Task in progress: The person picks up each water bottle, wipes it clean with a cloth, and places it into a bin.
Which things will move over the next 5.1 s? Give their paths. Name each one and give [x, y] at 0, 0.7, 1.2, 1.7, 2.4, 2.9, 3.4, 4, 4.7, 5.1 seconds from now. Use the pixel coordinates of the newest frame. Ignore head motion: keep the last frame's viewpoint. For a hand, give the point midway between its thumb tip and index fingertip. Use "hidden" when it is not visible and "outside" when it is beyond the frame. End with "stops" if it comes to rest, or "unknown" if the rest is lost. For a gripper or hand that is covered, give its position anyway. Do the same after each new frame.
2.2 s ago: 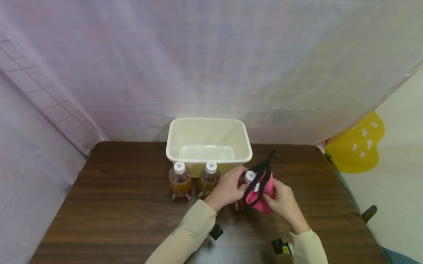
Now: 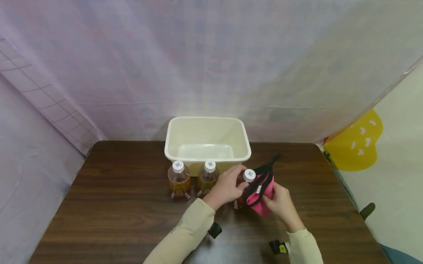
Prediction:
pink cloth with black trim: [261, 192] [257, 204] [260, 192] [261, 188] [281, 199] [284, 211] [281, 211] [283, 209] [284, 208] [280, 209]
right hand: [268, 191] [264, 201] [267, 191] [269, 189] [292, 201] [291, 209] [287, 208] [284, 204] [284, 202] [283, 192]

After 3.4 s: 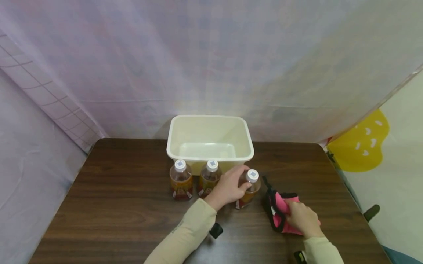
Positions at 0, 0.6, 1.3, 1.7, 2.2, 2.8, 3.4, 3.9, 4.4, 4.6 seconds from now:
amber drink bottle with white cap: [249, 190] [248, 190] [248, 190] [249, 190] [248, 190] [248, 190] [249, 190] [249, 191] [248, 186] [246, 182]
right hand: [289, 208] [286, 204] [287, 203] [286, 192] [272, 168] [255, 157] stops

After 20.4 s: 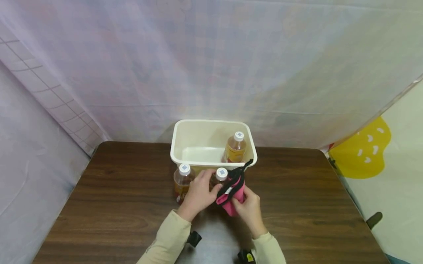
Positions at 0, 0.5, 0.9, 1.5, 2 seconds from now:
pink cloth with black trim: hidden [229, 203] [229, 202] [233, 189] [232, 192]

